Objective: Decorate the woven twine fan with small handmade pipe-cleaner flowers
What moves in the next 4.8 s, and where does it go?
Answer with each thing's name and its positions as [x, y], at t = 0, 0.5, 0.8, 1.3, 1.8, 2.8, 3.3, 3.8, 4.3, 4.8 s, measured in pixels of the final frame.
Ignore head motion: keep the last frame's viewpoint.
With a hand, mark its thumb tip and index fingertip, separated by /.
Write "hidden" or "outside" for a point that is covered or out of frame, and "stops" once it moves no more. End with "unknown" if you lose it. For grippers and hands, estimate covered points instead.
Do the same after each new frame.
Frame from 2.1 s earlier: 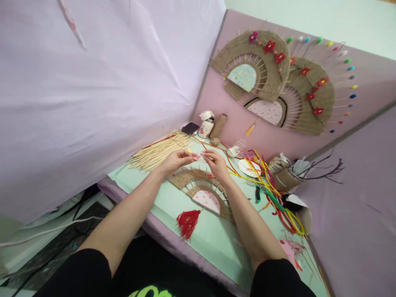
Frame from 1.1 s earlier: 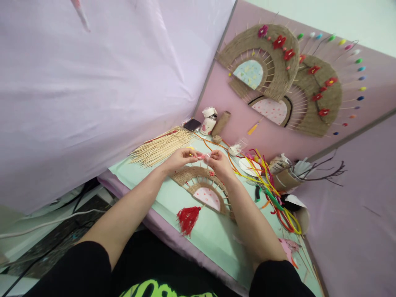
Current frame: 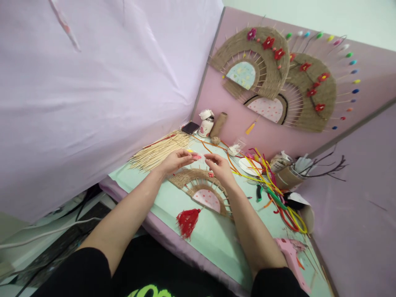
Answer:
small bag of pink clay: [197, 157] [194, 161] [194, 167] [184, 158] [182, 157] [178, 156] stops
left hand: [193, 157]/[191, 158] [192, 157]/[192, 158] [191, 161]/[191, 161] [186, 154]/[183, 154] [194, 155]/[196, 152] [198, 153]/[210, 153] [188, 149]/[205, 147] [190, 150]/[210, 151] [188, 150]/[206, 149] [192, 150]/[212, 152]
right hand: [205, 160]/[204, 156] [201, 167]/[198, 162] [200, 168]/[197, 173] [208, 161]/[208, 156] [215, 157]/[213, 157] [211, 171]/[209, 161] [200, 181]/[202, 164] stops

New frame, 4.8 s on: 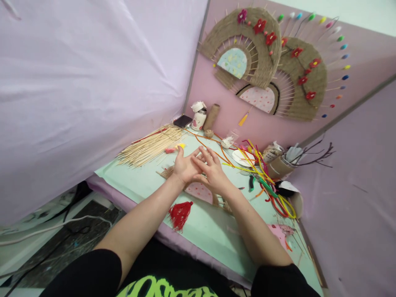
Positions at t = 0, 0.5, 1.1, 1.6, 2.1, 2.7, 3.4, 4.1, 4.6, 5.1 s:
left hand: [182, 143]/[202, 144] [179, 144]/[198, 143] [179, 146]/[200, 146] [176, 144]/[188, 146] [197, 155]/[196, 154] [197, 164]/[201, 163] [198, 168]/[204, 165] stops
right hand: [192, 177]/[193, 158] [192, 176]/[193, 159] [202, 163]/[196, 162] [207, 162]/[206, 162] [202, 165]/[200, 165] [211, 162]/[207, 161] [207, 169]/[204, 167] [208, 169]/[203, 167] [208, 166]/[202, 161] [208, 168]/[202, 165]

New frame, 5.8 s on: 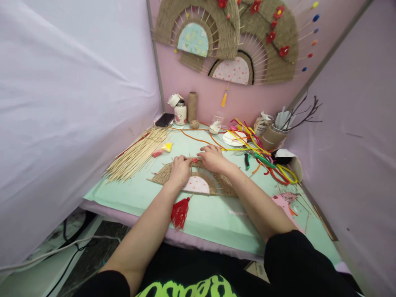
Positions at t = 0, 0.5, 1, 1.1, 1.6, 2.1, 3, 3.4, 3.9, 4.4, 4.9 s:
small bag of yellow clay: [167, 148] [167, 148] [167, 148] [167, 148] [167, 148] [167, 148] [174, 137] [189, 147] [189, 151] stops
left hand: [189, 163]/[194, 161] [190, 164]/[194, 162] [186, 163]/[189, 159] [185, 162]/[189, 158] [184, 160]/[187, 154] [186, 161]/[188, 156] [176, 140]/[173, 132] [193, 151]/[192, 141] [189, 153]/[192, 146] stops
right hand: [203, 159]/[197, 157] [203, 158]/[198, 157] [201, 165]/[193, 160] [201, 165]/[193, 162] [202, 164]/[194, 159] [202, 162]/[194, 154] [206, 150]/[199, 144] [202, 142]/[201, 144] [201, 151]/[200, 154] [199, 148]/[195, 150] [196, 150]/[195, 151]

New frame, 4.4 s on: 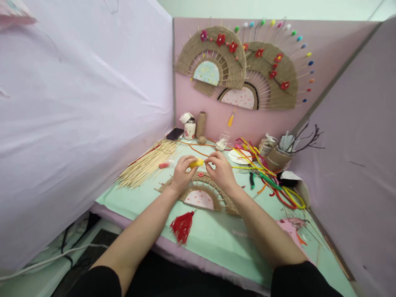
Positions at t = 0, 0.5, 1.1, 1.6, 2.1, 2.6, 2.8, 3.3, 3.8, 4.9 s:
small bag of yellow clay: [197, 163] [197, 166] [198, 165] [183, 155] [172, 158] stops
tiny yellow clay ball: hidden hidden [205, 160] [208, 156] [201, 162] [198, 165] hidden hidden hidden [194, 165]
left hand: [197, 166]/[198, 161] [198, 167]/[200, 162] [198, 168]/[200, 162] [186, 156]/[184, 151] [202, 159]/[205, 166] [198, 165]/[197, 165] [198, 164]/[197, 165] [195, 162]/[195, 163] [195, 164]/[196, 160] [193, 163]/[192, 158]
right hand: [207, 163]/[203, 164] [205, 165]/[203, 165] [205, 160]/[206, 162] [209, 156]/[210, 158] [203, 162]/[199, 163] [205, 162]/[200, 163] [202, 165]/[196, 163] [207, 161]/[200, 157] [207, 163]/[199, 160] [205, 164]/[198, 162]

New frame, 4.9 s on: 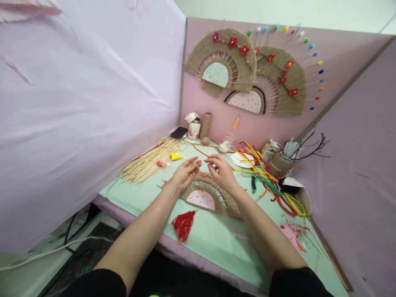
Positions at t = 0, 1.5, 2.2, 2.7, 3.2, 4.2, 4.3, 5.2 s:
tiny yellow clay ball: [198, 164] hidden hidden hidden hidden [192, 177] [193, 178] hidden
left hand: [198, 163]/[197, 158] [177, 153]/[190, 149] [174, 153]/[191, 149] [176, 152]/[193, 151] [176, 153]/[194, 152] [186, 157]/[201, 158] [185, 157]/[202, 158] [197, 166]/[195, 163]
right hand: [210, 164]/[203, 162] [188, 184]/[187, 168] [190, 184]/[188, 167] [191, 182]/[191, 165] [191, 187]/[188, 169] [194, 175]/[192, 176] [193, 176]/[191, 177] [205, 171]/[202, 173]

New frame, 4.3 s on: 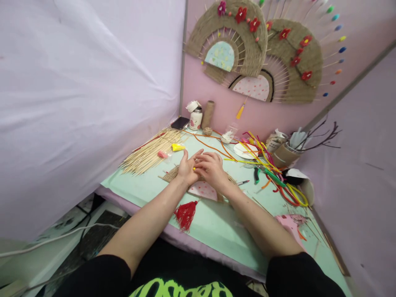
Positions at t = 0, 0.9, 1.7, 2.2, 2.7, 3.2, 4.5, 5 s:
tiny yellow clay ball: [194, 169] hidden hidden hidden hidden [205, 166] stops
left hand: [186, 148]/[204, 149] [199, 157]/[197, 154] [200, 166]/[202, 162] [200, 170]/[199, 166] [200, 170]/[199, 166] [201, 170]/[200, 166] [200, 157]/[199, 145] [208, 188]/[205, 193]
right hand: [195, 168]/[193, 168] [207, 162]/[204, 164] [212, 167]/[205, 163] [212, 168]/[204, 164] [211, 168]/[204, 165] [212, 168]/[205, 162] [228, 158]/[220, 149] [234, 151]/[227, 145]

